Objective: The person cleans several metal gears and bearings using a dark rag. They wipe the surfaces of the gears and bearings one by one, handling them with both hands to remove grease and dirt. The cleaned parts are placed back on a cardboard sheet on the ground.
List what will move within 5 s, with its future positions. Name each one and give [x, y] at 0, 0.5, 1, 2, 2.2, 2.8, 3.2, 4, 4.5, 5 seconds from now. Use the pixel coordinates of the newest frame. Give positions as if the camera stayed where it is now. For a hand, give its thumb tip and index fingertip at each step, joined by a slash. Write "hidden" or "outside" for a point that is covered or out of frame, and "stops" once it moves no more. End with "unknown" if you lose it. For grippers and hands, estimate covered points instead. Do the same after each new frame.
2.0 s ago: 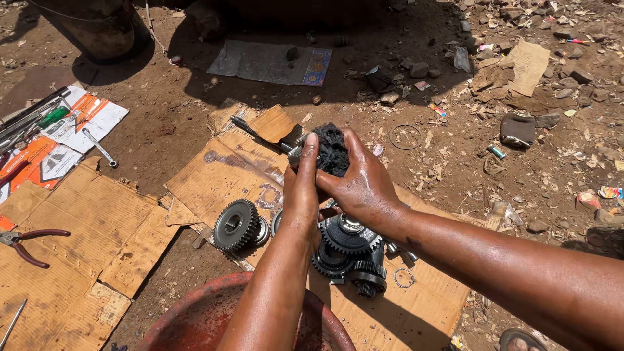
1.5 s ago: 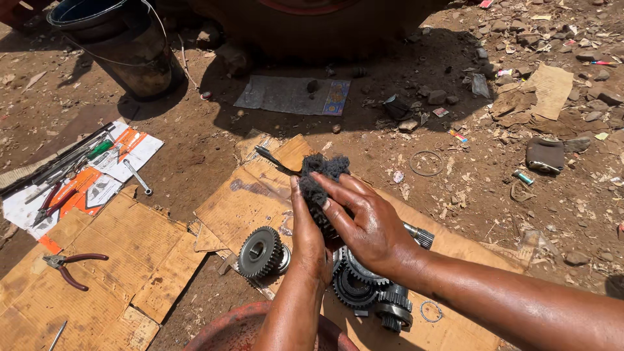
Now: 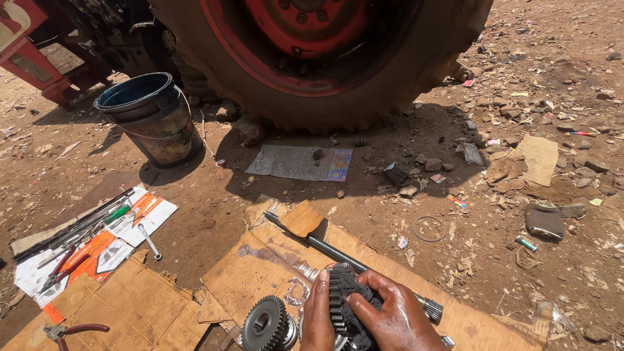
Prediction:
dark rag: [359, 304] [362, 272] [364, 262] [363, 266] [342, 294] [366, 309] [351, 290] [374, 267] [350, 261] [375, 329]
small double steel gear: [340, 297] [342, 292] [350, 300] [358, 306] [345, 297] [343, 293] [349, 299] [362, 311] [335, 296] [346, 297]
left hand: [321, 272]/[341, 267] [318, 265]/[347, 268] [327, 271]/[354, 278] [316, 272]/[362, 269] [308, 271]/[352, 269] [315, 271]/[348, 273] [325, 267]/[358, 270] [336, 274]/[356, 272] [302, 281]/[342, 278] [303, 279]/[335, 270]
right hand: [351, 290]/[354, 280] [361, 301]/[357, 280] [360, 299]/[354, 278] [360, 247]/[355, 239] [350, 323]/[340, 299] [375, 330]/[356, 303] [372, 301]/[360, 273] [374, 266]/[367, 258] [358, 285]/[353, 263] [363, 275]/[365, 283]

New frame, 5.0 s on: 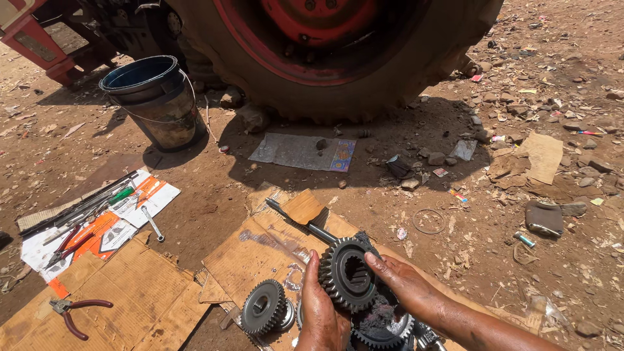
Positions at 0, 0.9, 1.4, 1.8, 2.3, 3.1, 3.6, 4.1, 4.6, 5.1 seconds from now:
dark rag: [378, 307] [384, 235] [378, 269] [370, 305] [373, 284] [454, 293] [465, 347] [454, 295] [459, 316] [449, 295]
small double steel gear: [351, 275] [379, 263] [347, 285] [337, 285] [356, 307] [303, 261] [293, 245] [301, 261] stops
steel gear with splined collar: [300, 314] [300, 314] [300, 314] [300, 314] [300, 314] [300, 314] [300, 314] [300, 314] [393, 272] [429, 258]
left hand: [310, 254]/[342, 248] [350, 248]/[362, 263] [319, 253]/[343, 246] [311, 257]/[329, 250] [340, 271]/[351, 265] [316, 272]/[299, 253] [323, 258]/[313, 238] [356, 337]/[344, 292] [352, 339]/[352, 283] [363, 302]/[338, 272]
right hand: [370, 254]/[370, 264] [373, 267]/[392, 236] [372, 239]/[368, 244] [371, 313]/[374, 301] [370, 304]/[368, 281] [461, 307]/[461, 300] [485, 349]/[484, 338] [457, 311]/[457, 303] [465, 328]/[457, 311] [451, 305]/[444, 287]

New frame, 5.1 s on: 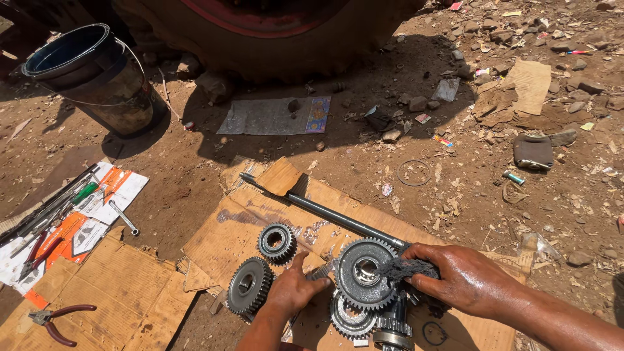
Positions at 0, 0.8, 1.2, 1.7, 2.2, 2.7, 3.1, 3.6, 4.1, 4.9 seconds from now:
dark rag: [408, 269] [307, 216] [283, 239] [328, 215] [314, 304] [314, 291] [339, 281] [322, 247] [344, 251] hidden
steel gear with splined collar: [318, 274] [316, 267] [309, 295] [320, 265] [305, 252] [310, 254] [301, 252] [323, 281] [327, 274] [345, 272]
left hand: [328, 284]/[303, 255] [264, 230]/[310, 247] [253, 241]/[302, 257] [270, 232]/[304, 242] [259, 241]/[298, 246] [280, 240]/[304, 245] [263, 236]/[287, 245] [298, 251]/[314, 259] [304, 257]/[321, 256] [290, 254]/[319, 255]
right hand: [408, 281]/[404, 260] [320, 235]/[316, 200] [300, 274]/[295, 262] [330, 238]/[325, 229] [311, 284]/[313, 274] [315, 304]/[302, 278] [350, 285]/[342, 268] [339, 271]/[335, 241] [341, 235]/[338, 236] [369, 233]/[349, 261]

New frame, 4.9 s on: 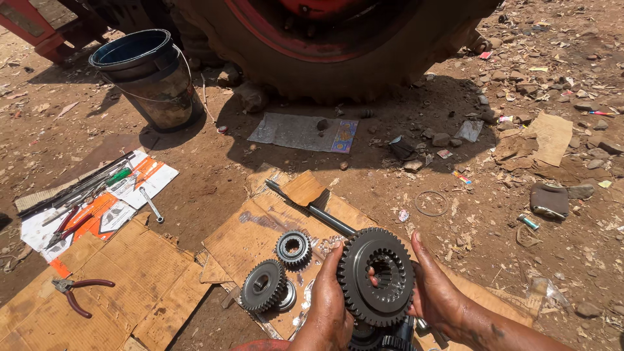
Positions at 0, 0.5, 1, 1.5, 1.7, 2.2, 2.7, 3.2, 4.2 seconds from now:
dark rag: hidden hidden [376, 232] [352, 238] [351, 230] [374, 268] [372, 249] [377, 292] [303, 288]
steel gear with splined collar: [377, 276] [363, 263] [363, 246] [340, 267] [343, 274] [331, 278] [349, 283] [344, 282] [342, 252]
left hand: [332, 249]/[358, 254] [308, 236]/[339, 250] [338, 244]/[351, 251] [297, 243]/[332, 236] [306, 243]/[345, 238] [282, 246]/[322, 245] [330, 249]/[362, 252] [329, 251]/[340, 246] [301, 242]/[331, 234]
right hand: [409, 241]/[382, 267] [390, 223]/[374, 242] [366, 236]/[376, 237] [353, 254]/[363, 248] [343, 249]/[347, 229] [383, 278]/[375, 267] [374, 284]/[374, 264] [375, 255]/[365, 257] [334, 309]/[325, 296]

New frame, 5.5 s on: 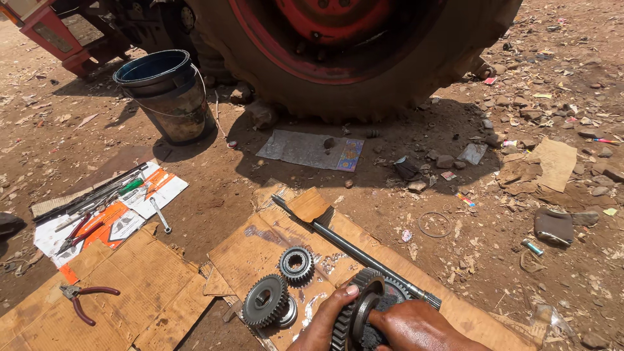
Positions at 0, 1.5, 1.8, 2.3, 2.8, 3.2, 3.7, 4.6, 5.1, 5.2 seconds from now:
dark rag: [378, 317] [384, 245] hidden hidden hidden outside outside [460, 305] [364, 284] [367, 268]
steel gear with splined collar: [359, 310] [350, 308] [360, 313] [337, 314] [314, 262] stops
large flat steel gear: [396, 292] [396, 292] [396, 292] [396, 292] [396, 292] [396, 292] [415, 310] [504, 290] [483, 300] [426, 307]
left hand: [344, 306]/[352, 285] [305, 272]/[335, 275] [339, 284]/[355, 293] [333, 297]/[319, 313] [316, 255]/[302, 261] [320, 258]/[305, 249] [363, 306]/[346, 302] [405, 296]/[400, 304] [347, 264]/[347, 262] [347, 268]/[341, 265]
right hand: outside/[367, 323] [385, 246]/[390, 244] [380, 322]/[380, 308] [419, 322]/[417, 322] outside outside outside [459, 290]/[465, 301] [380, 322]/[369, 301] [384, 296]/[378, 270]

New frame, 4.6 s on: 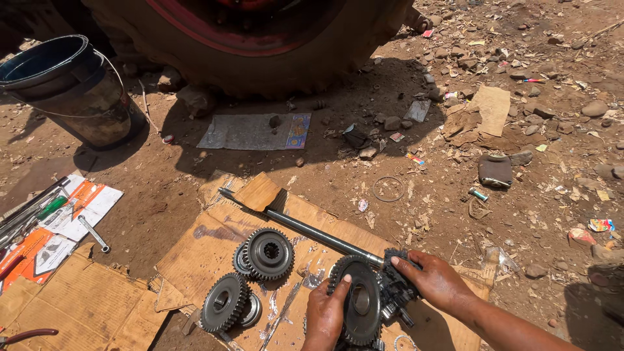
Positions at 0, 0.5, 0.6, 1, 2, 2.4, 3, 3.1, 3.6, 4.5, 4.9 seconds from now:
dark rag: [398, 275] [290, 279] [296, 260] [289, 298] [279, 249] [315, 304] [308, 303] [314, 307] [324, 280] [368, 238] [262, 245]
large flat steel gear: [357, 298] [242, 342] [239, 334] [217, 290] outside [212, 325] [253, 307] [246, 307] [249, 294] [211, 330] outside
left hand: [345, 277]/[345, 284] [270, 262]/[274, 258] [268, 267]/[266, 263] [243, 255]/[246, 259] [256, 260]/[270, 264] [261, 260]/[264, 267] [293, 273]/[288, 272] [293, 273]/[284, 266] [288, 269]/[294, 260] [258, 267]/[267, 264] [254, 270]/[264, 267]
right hand: [394, 262]/[403, 269] [310, 316]/[295, 297] [316, 286]/[308, 259] [306, 294]/[312, 291] [294, 272]/[293, 246] [312, 312]/[318, 290] [309, 323]/[312, 314] [301, 307]/[298, 305] [319, 303]/[313, 281] [347, 254]/[363, 257] [272, 261]/[268, 227]

